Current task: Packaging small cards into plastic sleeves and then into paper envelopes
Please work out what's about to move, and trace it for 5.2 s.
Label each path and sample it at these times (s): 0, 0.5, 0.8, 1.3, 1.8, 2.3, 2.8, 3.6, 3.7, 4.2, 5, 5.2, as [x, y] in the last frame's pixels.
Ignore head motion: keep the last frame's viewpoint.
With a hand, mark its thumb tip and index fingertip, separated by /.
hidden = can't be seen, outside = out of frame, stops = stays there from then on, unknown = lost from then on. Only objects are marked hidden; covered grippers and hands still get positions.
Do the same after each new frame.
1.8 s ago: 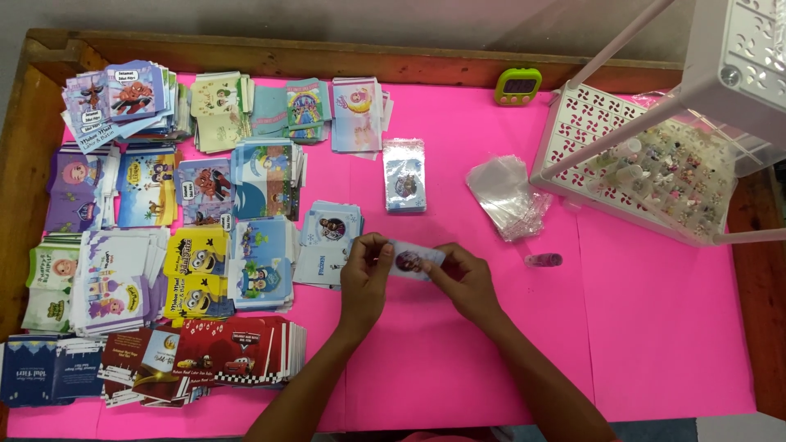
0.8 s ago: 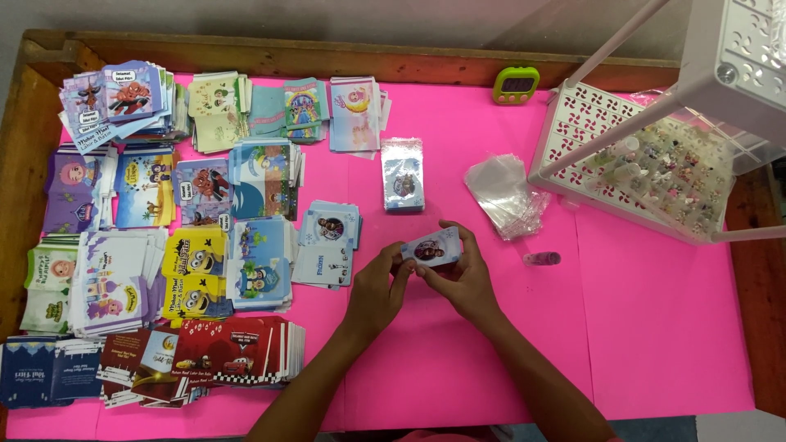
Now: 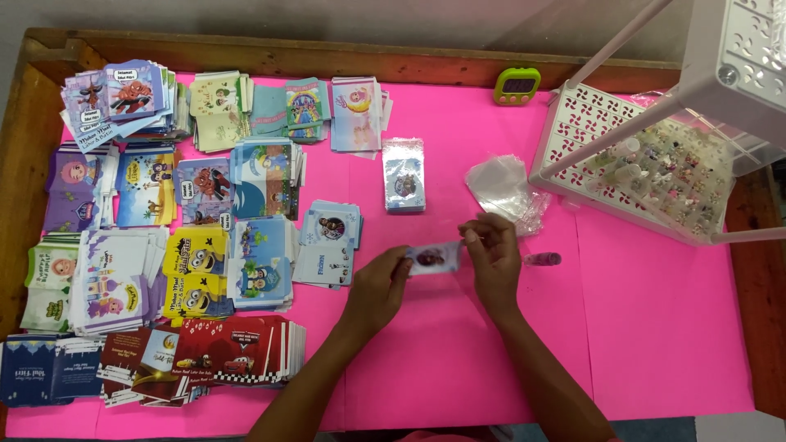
small folded blue Frozen envelope: [431, 258] [431, 273] [435, 269] [425, 278] [418, 279] [415, 271] [432, 255] [432, 247] stops
left hand: [408, 262]/[413, 253] [416, 264]/[419, 264] [412, 263]/[420, 257] [414, 263]/[414, 256] [405, 257]/[407, 259] [391, 249]/[394, 250] [414, 260]/[414, 260] [417, 261]/[412, 252] [414, 260]/[409, 250] [411, 260]/[411, 253] [419, 263]/[412, 241] [419, 263]/[414, 241]
right hand: [469, 233]/[481, 216] [433, 254]/[425, 261] [443, 250]/[433, 256] [426, 261]/[418, 269] [425, 266]/[419, 270] [438, 255]/[433, 237] [435, 258]/[438, 248] [424, 270]/[445, 221] [430, 265]/[454, 216] [473, 230]/[492, 202] [462, 217]/[499, 198] [459, 218]/[495, 191]

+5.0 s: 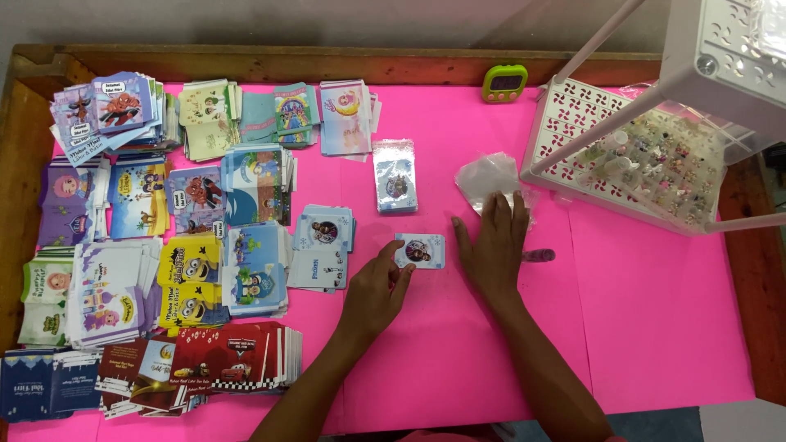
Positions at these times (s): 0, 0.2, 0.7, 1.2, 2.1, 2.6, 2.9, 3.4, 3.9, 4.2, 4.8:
small folded blue Frozen envelope: [419, 250] [419, 250] [419, 251] [419, 251] [420, 251] [442, 232] [438, 236] [435, 238] [432, 244] [433, 248] [430, 251]
clear plastic sleeve: hidden hidden [489, 194] [460, 197] [397, 234] [397, 240] [393, 241] [394, 243] [399, 247] stops
left hand: [410, 266]/[403, 244] [411, 266]/[405, 244] [412, 266]/[408, 247] [414, 265]/[408, 245] [380, 247]/[380, 238] [381, 248]/[380, 245] [379, 250]/[377, 252] [382, 249]/[372, 238] [387, 252]/[384, 239] stops
right hand: [453, 218]/[489, 198] [450, 219]/[485, 191] [447, 222]/[481, 193] [438, 234]/[468, 193] [416, 263]/[429, 230] [455, 235]/[465, 219] [445, 239]/[457, 221] [441, 239]/[455, 225] [437, 245]/[452, 222] [438, 249]/[454, 218] [436, 253]/[451, 219]

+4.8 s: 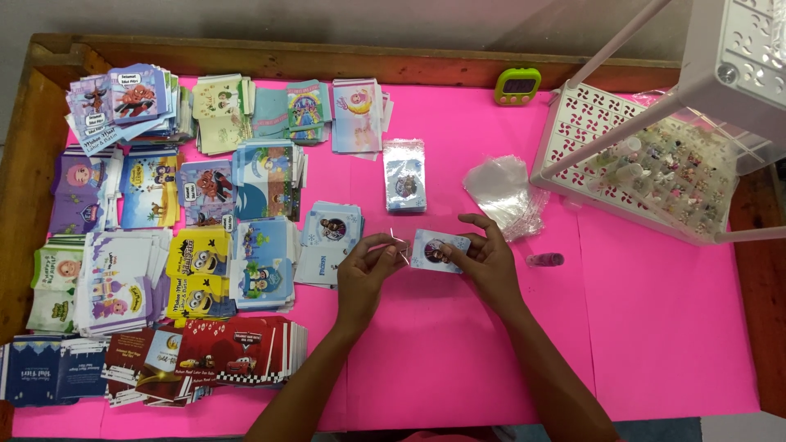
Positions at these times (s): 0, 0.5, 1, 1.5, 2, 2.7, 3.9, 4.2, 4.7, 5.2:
small folded blue Frozen envelope: [438, 250] [425, 247] [420, 245] [412, 243] [407, 241] [410, 239] [416, 240] [417, 245] [418, 249] [422, 252]
clear plastic sleeve: [408, 247] [413, 245] [414, 243] [410, 241] [406, 241] [410, 240] [416, 241] [418, 246] [422, 250] [427, 253]
left hand: [394, 247]/[393, 235] [399, 252]/[378, 227] [394, 249]/[370, 221] [386, 246]/[361, 221] [395, 249]/[373, 225] [399, 253]/[396, 242] [389, 246]/[388, 238] [391, 247]/[389, 238] [393, 249]/[393, 243] [401, 253]/[398, 246]

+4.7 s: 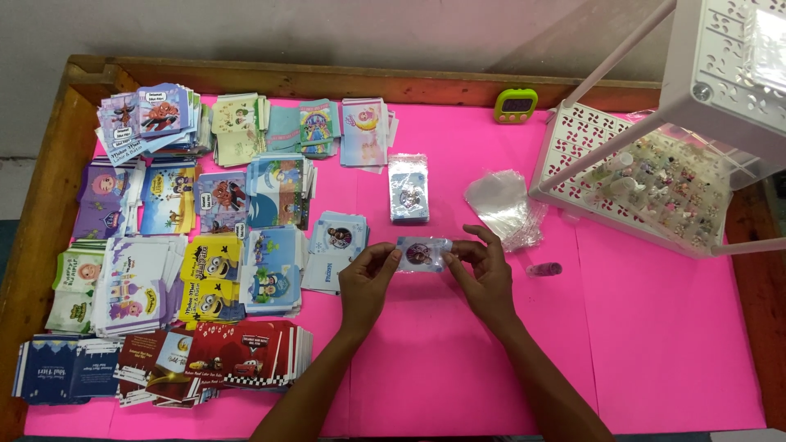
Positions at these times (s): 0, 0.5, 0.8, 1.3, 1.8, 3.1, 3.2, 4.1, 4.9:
small folded blue Frozen envelope: [422, 254] [426, 257] [425, 252] [421, 240] [428, 225] [411, 195] stops
clear plastic sleeve: [426, 254] [431, 256] [429, 251] [421, 240] [428, 221] [410, 189] stops
left hand: [398, 254]/[398, 248] [406, 258]/[403, 252] [403, 259]/[401, 249] [414, 260]/[412, 255] [422, 249]/[416, 238] [420, 224]/[397, 190] [416, 220]/[397, 191] [404, 229]/[390, 202] [364, 250]/[355, 247]
right hand: [446, 258]/[467, 227] [452, 258]/[473, 228] [454, 253]/[471, 229] [428, 260]/[432, 263] [445, 240]/[454, 231] [428, 214]/[433, 196] [431, 213]/[433, 196] [442, 226]/[443, 208] [448, 257]/[447, 244]

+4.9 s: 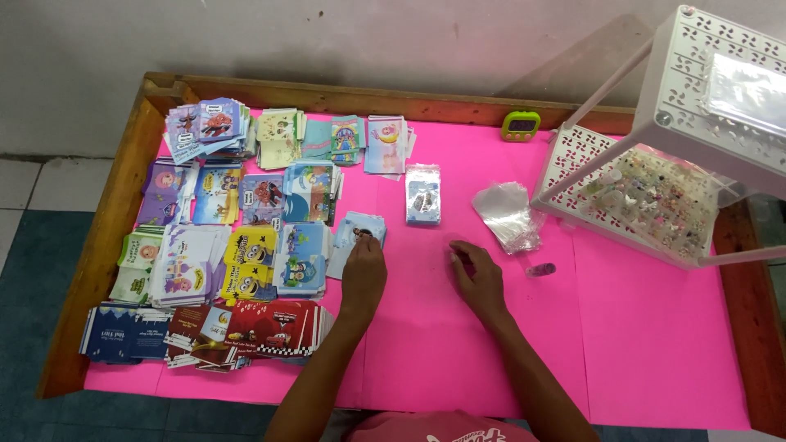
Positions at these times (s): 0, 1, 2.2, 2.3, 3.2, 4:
unfolded blue Frozen envelope with white back: [356, 246] [437, 291] [440, 257] stops
small purple glue tape roller: [540, 269] [540, 269] [544, 269] [544, 269] [457, 295] [472, 267]
left hand: [380, 248]/[373, 246] [433, 265]/[433, 266] [429, 269]/[445, 257] [430, 271]/[443, 259] stops
right hand: [453, 256]/[453, 245] [482, 246]/[460, 245] [531, 274]/[564, 272] [531, 271]/[550, 271] [450, 302]/[456, 292] [466, 274]/[472, 264]

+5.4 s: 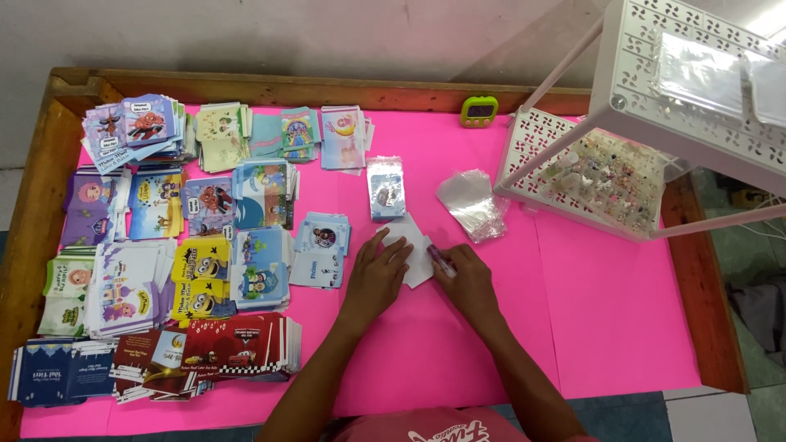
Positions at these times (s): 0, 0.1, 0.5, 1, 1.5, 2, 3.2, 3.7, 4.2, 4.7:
small purple glue tape roller: [440, 259] [434, 252] [437, 254] [437, 279] [427, 289] [433, 249] [447, 277] [441, 260] [435, 253] [435, 288]
right hand: [434, 266]/[440, 257] [429, 256]/[434, 248] [433, 260]/[439, 252] [432, 287]/[436, 278] [421, 297]/[425, 288] [427, 253]/[434, 247] [438, 283]/[448, 275] [433, 267]/[441, 257] [429, 259]/[435, 249] [428, 296]/[431, 287]

